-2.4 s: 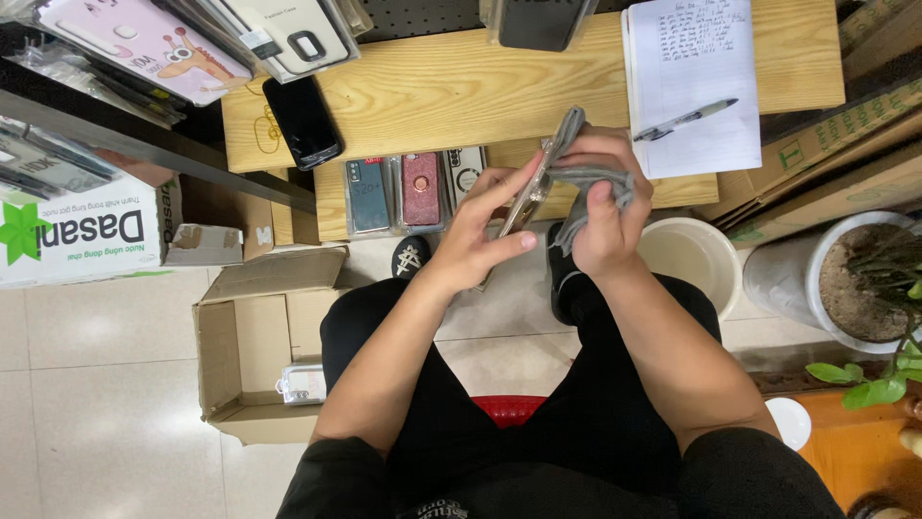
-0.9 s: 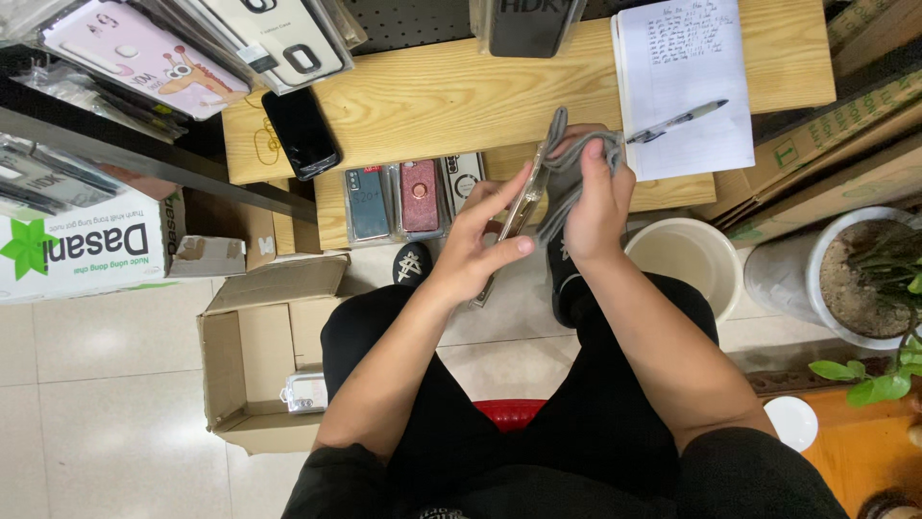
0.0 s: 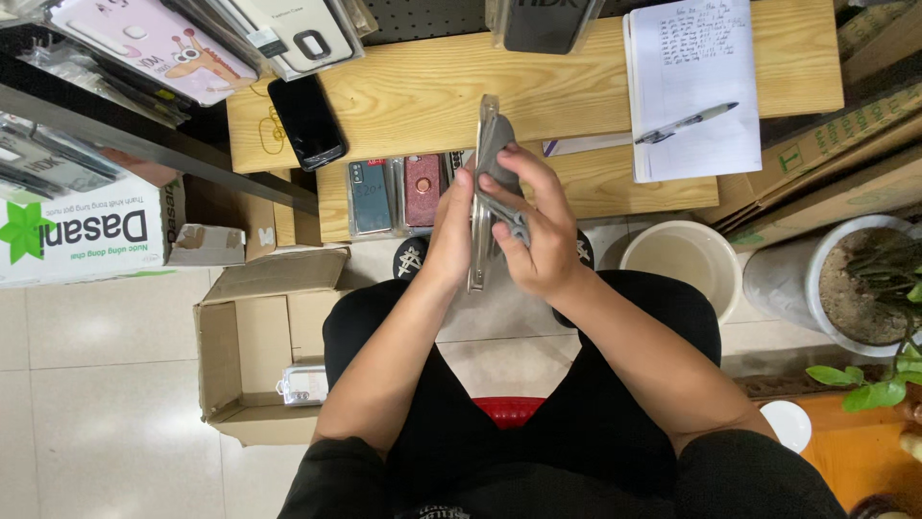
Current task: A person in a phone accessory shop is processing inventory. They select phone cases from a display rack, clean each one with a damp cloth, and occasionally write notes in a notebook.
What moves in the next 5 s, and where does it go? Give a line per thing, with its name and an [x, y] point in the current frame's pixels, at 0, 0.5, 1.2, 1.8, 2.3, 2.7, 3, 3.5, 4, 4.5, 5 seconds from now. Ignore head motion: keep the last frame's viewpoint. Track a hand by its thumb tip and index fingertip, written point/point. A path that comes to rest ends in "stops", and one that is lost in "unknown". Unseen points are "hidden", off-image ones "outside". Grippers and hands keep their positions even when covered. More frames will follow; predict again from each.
gold-trimmed phone case in clear blister pack: [481, 190] [469, 183] [410, 158] [476, 201] [448, 228] [474, 258] [473, 247] [445, 231] [432, 229] [467, 263] [443, 237]
grey cleaning cloth: [500, 176] [551, 166] [444, 235] [590, 139] [546, 176] [538, 173] [590, 166] [540, 170] [551, 194] [545, 174] [527, 163]
left hand: [472, 175]/[496, 151] [467, 150]/[476, 154] [345, 148]/[428, 124] [451, 171]/[506, 182] [400, 173]/[507, 204] [460, 190]/[536, 241] [465, 185]/[535, 242] [399, 173]/[505, 216] [381, 174]/[489, 207] [463, 192]/[534, 250] [412, 182]/[506, 218]
right hand: [499, 231]/[485, 185] [599, 162]/[563, 143] [423, 317]/[396, 274] [626, 187]/[584, 145] [594, 240]/[523, 190] [566, 230]/[512, 177] [645, 150]/[551, 132] [563, 208]/[517, 170] [573, 209]/[519, 180] [570, 200]/[519, 171] [551, 195]/[509, 166]

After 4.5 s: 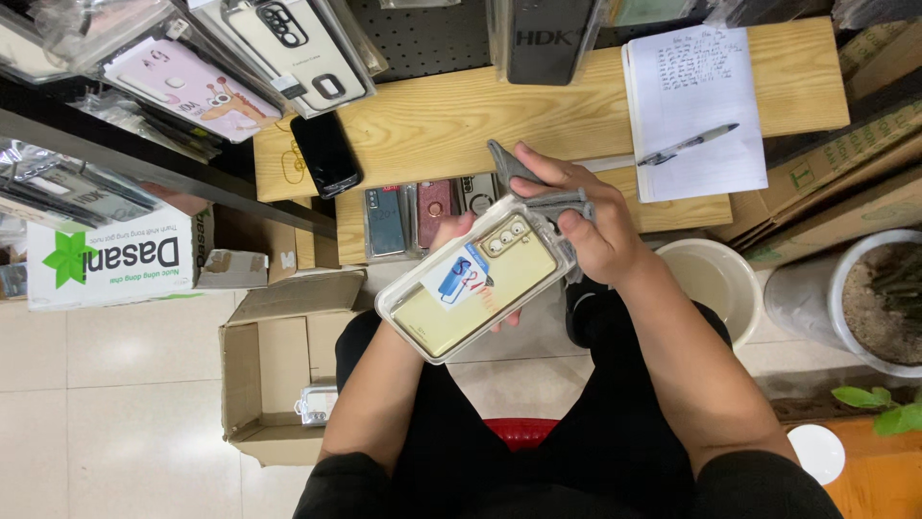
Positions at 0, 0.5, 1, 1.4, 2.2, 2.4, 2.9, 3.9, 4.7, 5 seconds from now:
gold-trimmed phone case in clear blister pack: [473, 280] [448, 255] [471, 238] [458, 229] [365, 200] [351, 194] [399, 174] [427, 189] [382, 194] [491, 262]
grey cleaning cloth: [539, 195] [522, 184] [548, 189] [532, 205] [486, 272] [474, 287] [515, 238] [447, 249] [501, 253] [530, 173]
left hand: [468, 212]/[538, 267] [418, 204]/[509, 237] [416, 204]/[505, 192] [397, 212]/[459, 182] [314, 210]/[343, 137] [344, 225]/[311, 160] [426, 185]/[366, 131] [410, 164]/[407, 140] [349, 154]/[370, 145] [528, 228]/[522, 176]
right hand: [562, 218]/[515, 192] [545, 214]/[506, 187] [562, 204]/[534, 167] [540, 224]/[510, 179] [513, 239]/[486, 245] [500, 249]/[487, 256] [580, 200]/[548, 199] [463, 287]/[439, 255] [530, 201]/[533, 220] [566, 213]/[525, 175]

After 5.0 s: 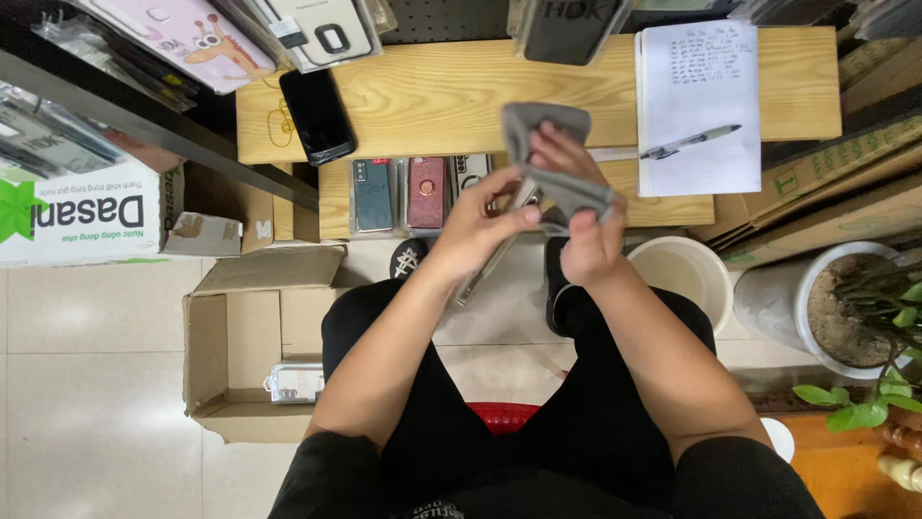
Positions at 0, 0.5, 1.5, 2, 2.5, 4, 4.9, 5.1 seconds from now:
gold-trimmed phone case in clear blister pack: [497, 248] [495, 263] [485, 189] [497, 197] [422, 157] [372, 176] [403, 165] [397, 156]
grey cleaning cloth: [553, 159] [548, 197] [549, 187] [571, 163] [508, 220] [492, 233] [493, 225] [488, 234]
left hand: [540, 216]/[534, 162] [540, 228]/[541, 198] [429, 152]/[472, 173] [447, 150]/[480, 171] [362, 125]/[401, 127] [382, 213]/[342, 132] [357, 165]/[377, 134] [364, 162]/[378, 130]
right hand: [590, 203]/[545, 161] [569, 220]/[518, 176] [534, 170]/[517, 185] [561, 160]/[540, 162] [503, 196]/[484, 210] [523, 190]/[492, 191] [524, 192]/[507, 189] [516, 214]/[508, 208]

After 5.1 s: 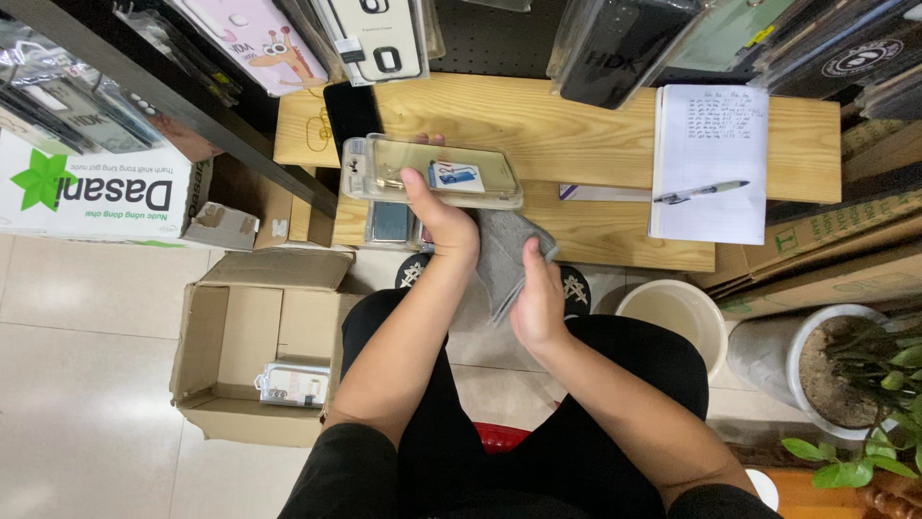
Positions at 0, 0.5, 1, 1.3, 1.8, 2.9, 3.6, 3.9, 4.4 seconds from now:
gold-trimmed phone case in clear blister pack: [432, 173] [442, 191] [400, 160] [446, 179] [512, 242] [519, 232] [551, 249] [499, 193] [531, 248]
grey cleaning cloth: [507, 257] [533, 213] [517, 252] [573, 221] [529, 207] [579, 197] [619, 171] [538, 222] [553, 199]
white SULADA backing card: hidden hidden hidden hidden [512, 242] [522, 228] [552, 247] [500, 188] [531, 248]
left hand: [402, 175]/[418, 147] [426, 200]/[433, 157] [430, 156]/[369, 137] [427, 141]/[429, 133] [522, 206]/[527, 187] [543, 220]/[493, 163] [530, 217]/[560, 225] [462, 157]/[512, 159] [511, 195]/[539, 222]
right hand: [538, 240]/[528, 235] [566, 198]/[539, 190] [574, 238]/[549, 224] [589, 263]/[583, 242] [526, 276]/[517, 222] [573, 244]/[572, 191] [650, 183]/[617, 180] [509, 295]/[499, 228] [498, 260]/[511, 198]

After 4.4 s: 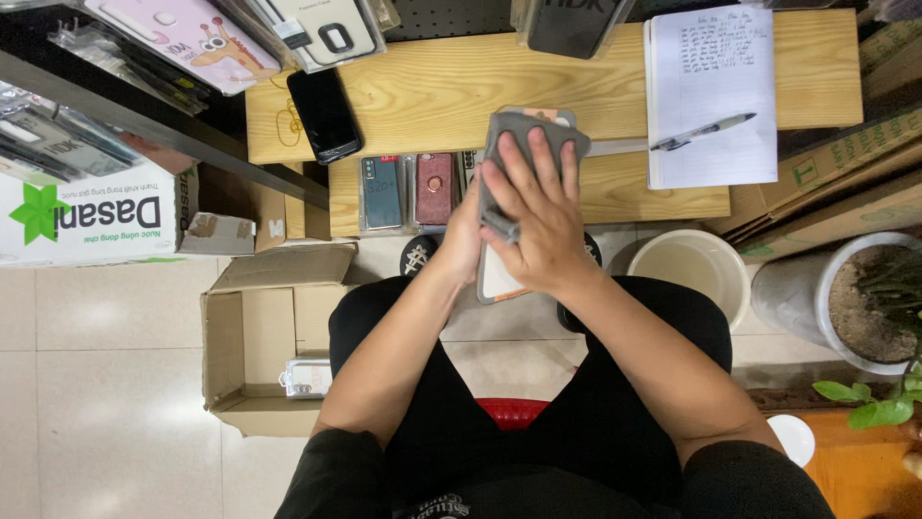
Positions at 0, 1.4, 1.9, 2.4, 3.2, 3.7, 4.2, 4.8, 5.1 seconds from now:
gold-trimmed phone case in clear blister pack: [516, 216] [523, 221] [519, 217] [451, 163] [509, 196] [410, 148] [469, 166] [495, 185] [445, 164]
grey cleaning cloth: [530, 161] [563, 137] [574, 139] [478, 223] [572, 118] [484, 222] [572, 176] [500, 192] [459, 232]
white SULADA backing card: [516, 216] [523, 221] [519, 217] [451, 159] [506, 196] [410, 148] [469, 166] [495, 185] [445, 162]
left hand: [486, 163]/[522, 187] [503, 170]/[528, 196] [488, 158]/[517, 185] [402, 134]/[442, 137] [472, 169]/[488, 128] [355, 131]/[408, 109] [435, 123]/[476, 125] [461, 145]/[496, 157] [397, 127]/[448, 130]
right hand: [481, 235]/[483, 167] [502, 195]/[514, 128] [503, 199]/[505, 137] [451, 287]/[424, 240] [516, 181]/[529, 113] [460, 274]/[441, 224] [572, 189]/[548, 143] [455, 257]/[450, 187] [437, 301]/[412, 247]

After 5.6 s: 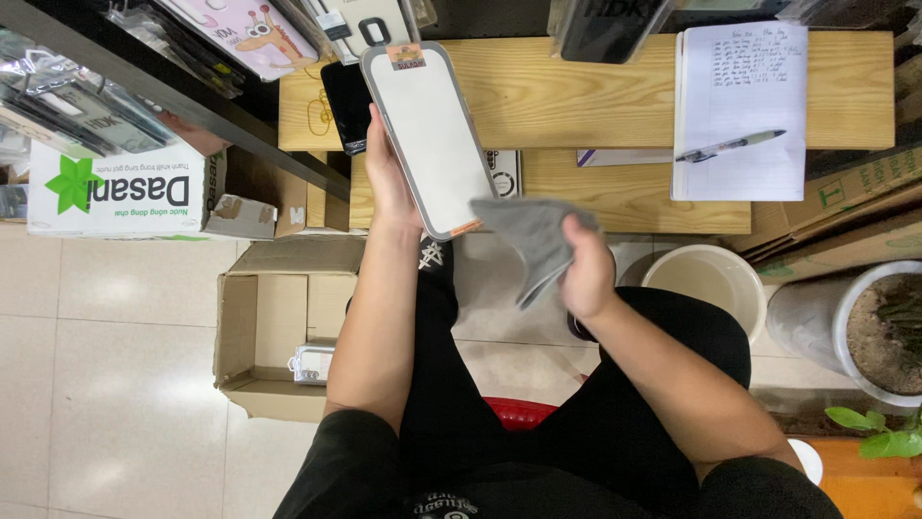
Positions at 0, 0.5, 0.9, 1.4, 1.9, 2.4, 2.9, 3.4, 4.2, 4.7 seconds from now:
gold-trimmed phone case in clear blister pack: [431, 141] [477, 182] [507, 205] [494, 205] [519, 218] [530, 228] [531, 233] [528, 253] [579, 263] [583, 263]
grey cleaning cloth: [536, 241] [608, 163] [625, 152] [614, 130] [657, 117] stops
white SULADA backing card: [431, 141] [477, 182] [507, 205] [496, 205] [522, 219] [533, 229] [532, 232] [565, 180] [775, 146] [727, 154]
left hand: [384, 104]/[434, 98] [427, 131]/[482, 123] [463, 151]/[528, 152] [443, 149]/[524, 147] [492, 161]/[550, 165] [536, 172]/[557, 151] [551, 166]/[579, 187] [551, 167]/[576, 187] [561, 271]/[618, 245] [565, 263]/[632, 249]
right hand: [567, 226]/[534, 216] [636, 147]/[612, 129] [666, 132]/[637, 117] [664, 111]/[646, 113] [568, 144]/[568, 109] [573, 174]/[570, 151] [591, 177]/[590, 173] [574, 141]/[623, 98] [866, 113]/[827, 33] [852, 112]/[783, 36]

